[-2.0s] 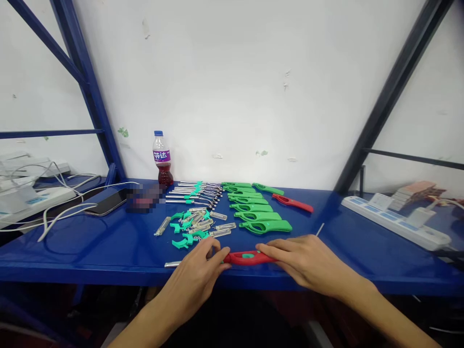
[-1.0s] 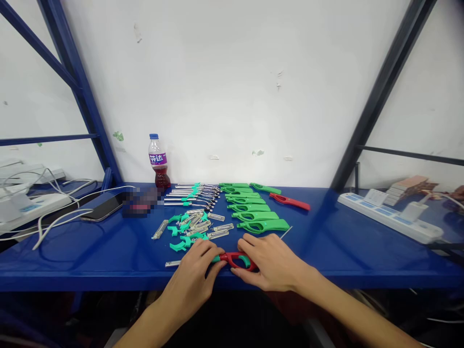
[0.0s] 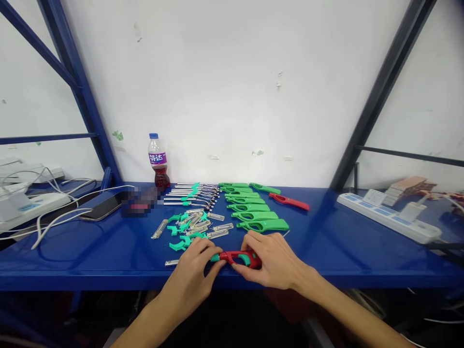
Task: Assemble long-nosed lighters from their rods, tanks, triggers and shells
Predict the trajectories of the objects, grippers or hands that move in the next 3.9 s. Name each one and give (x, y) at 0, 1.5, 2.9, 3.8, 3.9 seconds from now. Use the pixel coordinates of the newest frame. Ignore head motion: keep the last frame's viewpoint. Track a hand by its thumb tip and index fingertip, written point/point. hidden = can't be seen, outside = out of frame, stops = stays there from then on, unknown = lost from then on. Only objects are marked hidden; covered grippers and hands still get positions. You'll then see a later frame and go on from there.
red lighter shell half (cover with sticker): (245, 257) (306, 240) (323, 242) stops
red lighter shell half (base): (245, 265) (257, 261) (259, 259) (263, 260) (264, 261)
metal lighter rod with teal collar and wires: (211, 258) (211, 258) (188, 257) (196, 252) (200, 251)
small screwdriver with purple handle: (284, 236) hidden (321, 245) (319, 241) (319, 241)
left hand: (221, 256)/(226, 254) (220, 255)/(226, 253) (234, 249)/(239, 254) (245, 245)/(251, 248) (250, 246)/(257, 253)
right hand: (234, 265)/(248, 257) (298, 242)/(299, 235) (269, 249)/(265, 251) (269, 256)/(264, 253) (266, 254)/(264, 254)

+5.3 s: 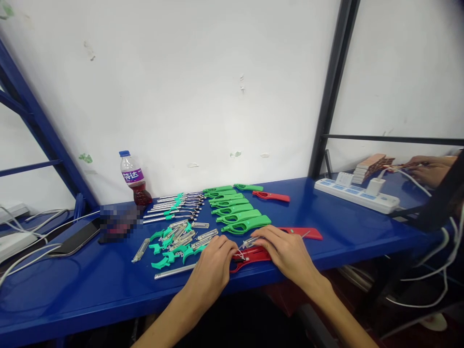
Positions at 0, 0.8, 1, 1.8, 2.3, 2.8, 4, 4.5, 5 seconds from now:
red lighter shell half (base): (252, 256) (253, 256) (253, 256) (247, 255) (247, 255) (247, 255) (243, 257) stops
metal lighter rod with teal collar and wires: (188, 268) (190, 268) (190, 268) (198, 266) (198, 266) (200, 264) (195, 239) (169, 217) (173, 219)
left hand: (231, 247)/(238, 255) (238, 250)/(243, 245) (237, 251)/(242, 253) (193, 234)/(193, 241) (196, 233)/(198, 237) (212, 262)/(218, 257) (195, 238)/(203, 236) (169, 214)/(172, 216) (177, 218)/(174, 219)
right hand: (257, 238)/(252, 237) (259, 246)/(251, 241) (259, 247)/(251, 242) (261, 244)/(253, 236) (261, 243)/(253, 238) (257, 238)/(252, 238) (249, 259)/(249, 250) stops

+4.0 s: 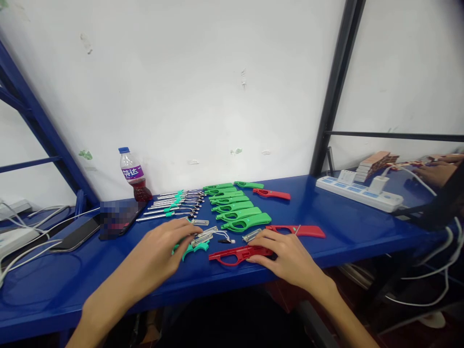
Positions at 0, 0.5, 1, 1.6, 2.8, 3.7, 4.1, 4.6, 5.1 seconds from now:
red lighter shell half (cover with sticker): (299, 231) (299, 231) (299, 231) (288, 230) (285, 240) (262, 245) (268, 247) (295, 216) (275, 205)
red lighter shell half (base): (243, 254) (242, 253) (242, 253) (247, 251) (262, 248) (262, 251) (268, 251) (294, 219) (275, 207)
metal lighter rod with teal collar and wires: (194, 237) (169, 214) (173, 216) (166, 219) stops
clear lighter fuel tank: (252, 236) (252, 236) (252, 236) (252, 236) (251, 232) (226, 235) stops
small screwdriver with purple handle: (297, 231) (296, 231) (296, 231) (323, 227) hidden hidden hidden hidden hidden
left hand: (194, 235)/(203, 233) (169, 211)/(172, 213) (176, 216)/(174, 216) (221, 258)/(233, 257) (246, 243)/(252, 242) (219, 247)/(226, 245) (218, 250)/(228, 243) (220, 251)/(226, 247) (219, 252)/(225, 248)
right hand: (249, 257)/(249, 247) (250, 256)/(249, 246) (250, 256)/(248, 245) (277, 231)/(272, 231) (310, 243)/(298, 236) (282, 246)/(271, 241) (284, 250)/(275, 241) (303, 219)/(299, 214) (284, 200)/(282, 202)

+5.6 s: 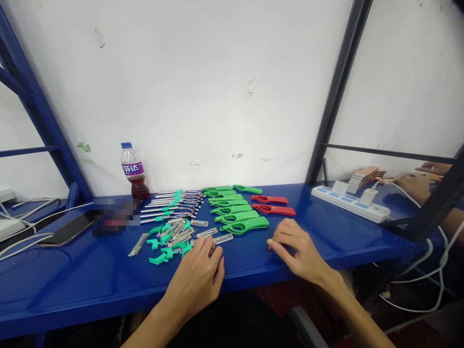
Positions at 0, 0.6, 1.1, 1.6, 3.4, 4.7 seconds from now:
small screwdriver with purple handle: (270, 247) (281, 243) stops
left hand: (220, 256)/(221, 262) (220, 259)/(216, 276) stops
right hand: (271, 241)/(275, 252) (293, 233)/(298, 252) (292, 233)/(300, 253) (294, 232)/(302, 253) (292, 208)/(293, 211) (289, 212)/(285, 207)

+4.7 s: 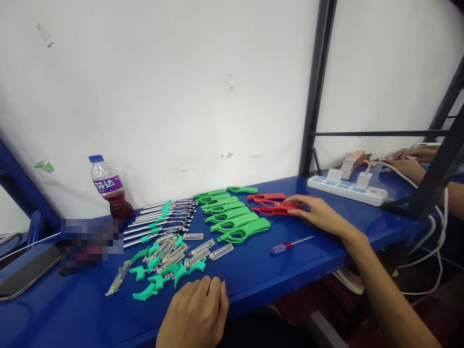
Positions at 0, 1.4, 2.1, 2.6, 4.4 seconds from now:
red lighter shell half (cover with sticker): (279, 205) (317, 204) stops
red lighter shell half (base): (276, 212) (286, 210) (276, 258) (274, 255) (264, 264)
metal lighter rod with teal collar and wires: (152, 237) (152, 237) (152, 237) (152, 237) (208, 290)
left hand: (219, 284)/(220, 304) (216, 285)/(217, 304) (216, 285)/(219, 302) (216, 286)/(219, 303) (200, 295)/(213, 280)
right hand: (289, 209)/(284, 204) (295, 212)/(293, 212) (293, 255)/(288, 252) (285, 255)/(280, 248) (274, 267)/(271, 259)

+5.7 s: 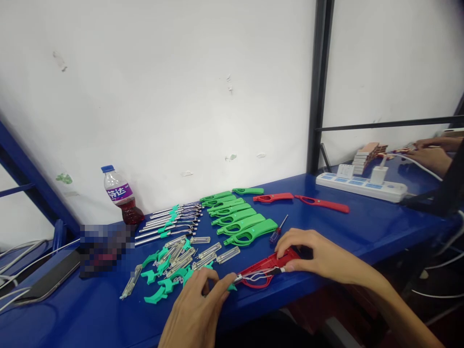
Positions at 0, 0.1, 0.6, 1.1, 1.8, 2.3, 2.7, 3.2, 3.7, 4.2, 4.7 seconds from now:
left hand: (220, 293)/(236, 276) (219, 293)/(236, 275) (221, 292)/(234, 275) (218, 289)/(229, 264) (218, 288)/(229, 268) (220, 286)/(228, 266) (221, 289)/(229, 271) (220, 290)/(229, 271) (220, 290)/(227, 270) (220, 290)/(227, 268) (218, 292)/(226, 273)
right hand: (281, 268)/(278, 261) (281, 267)/(279, 261) (282, 271)/(278, 263) (282, 272)/(278, 266) (282, 271)/(278, 265) (284, 273)/(279, 266) (283, 273)/(278, 264) (285, 283)/(277, 265) (272, 276)/(272, 274) (271, 270)/(270, 271) (272, 270)/(274, 272)

